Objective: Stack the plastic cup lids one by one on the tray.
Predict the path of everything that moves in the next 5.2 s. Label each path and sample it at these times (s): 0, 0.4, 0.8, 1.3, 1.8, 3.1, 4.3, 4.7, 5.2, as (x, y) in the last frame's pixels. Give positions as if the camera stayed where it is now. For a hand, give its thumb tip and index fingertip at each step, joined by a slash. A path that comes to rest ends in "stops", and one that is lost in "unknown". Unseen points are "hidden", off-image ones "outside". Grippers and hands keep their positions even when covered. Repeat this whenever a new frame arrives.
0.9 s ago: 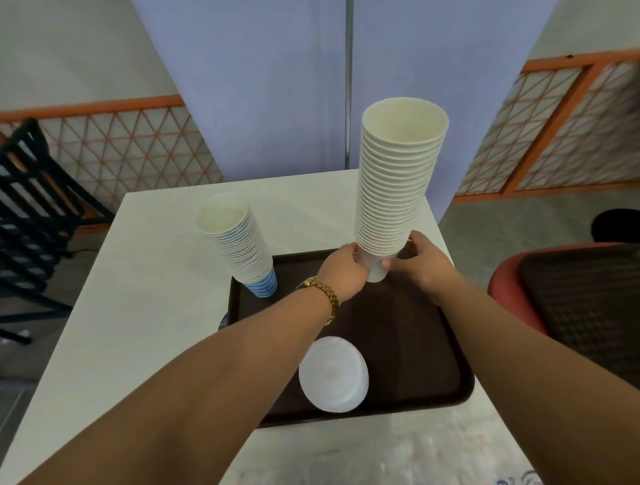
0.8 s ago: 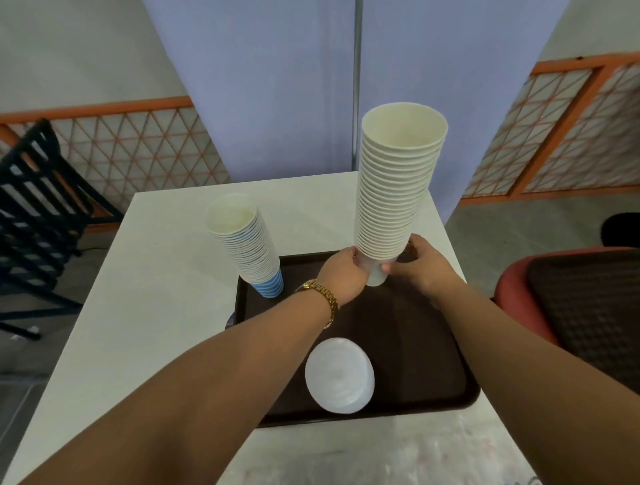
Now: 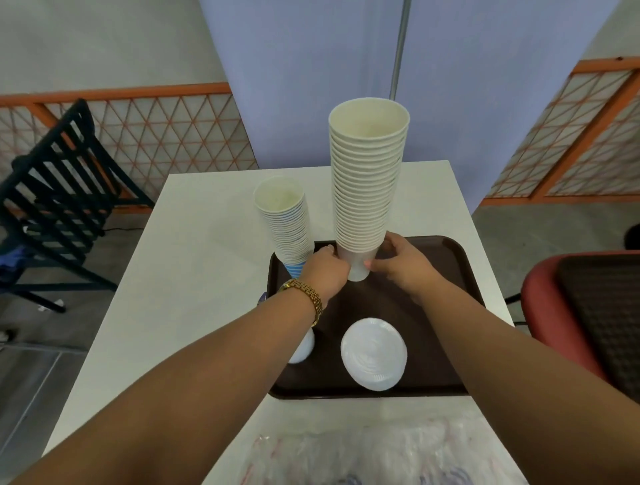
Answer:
wide stack of plastic lids: (374, 354) (374, 354) (372, 354) (384, 348) (379, 350) (379, 350) (366, 321) (361, 301) (360, 301)
narrow stack of plastic lids: (302, 346) (302, 346) (302, 346) (302, 346) (302, 346) (289, 301) stops
left hand: (348, 265)/(339, 251) (351, 310)/(321, 286) (352, 343)/(326, 340) (370, 343)/(366, 345) (300, 368)/(294, 364) (275, 298)/(278, 313) (367, 325)/(352, 329) (360, 304)/(342, 306) (346, 354)/(338, 339)
right hand: (363, 265)/(376, 233) (407, 295)/(413, 306) (388, 330)/(398, 331) (394, 337)/(396, 336) (329, 348)/(343, 311) (283, 295)/(309, 309) (369, 317)/(381, 316) (362, 294)/(375, 296) (406, 351)/(404, 341)

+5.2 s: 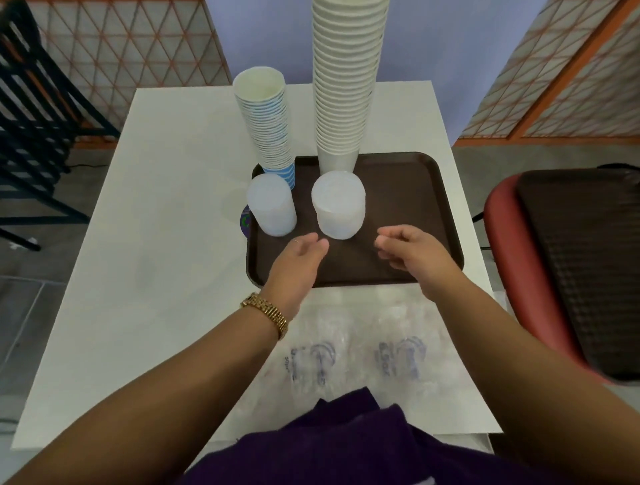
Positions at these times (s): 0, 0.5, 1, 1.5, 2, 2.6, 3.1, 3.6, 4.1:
clear printed plastic bags: (360, 355) (363, 348) (376, 380) (388, 398) (355, 370) (326, 350) (338, 402) (428, 446) (573, 479)
left hand: (326, 239)/(318, 232) (362, 377)/(375, 352) (362, 448)/(377, 386) (365, 463)/(371, 415) (323, 432)/(333, 437) (321, 420)/(289, 424) outside/(331, 448) outside/(427, 444) outside
right hand: (378, 237)/(378, 233) (399, 327)/(393, 300) (406, 377)/(418, 377) (436, 405)/(420, 400) (383, 369)/(376, 358) (363, 390)/(375, 349) (363, 446)/(391, 399) outside/(474, 470) outside

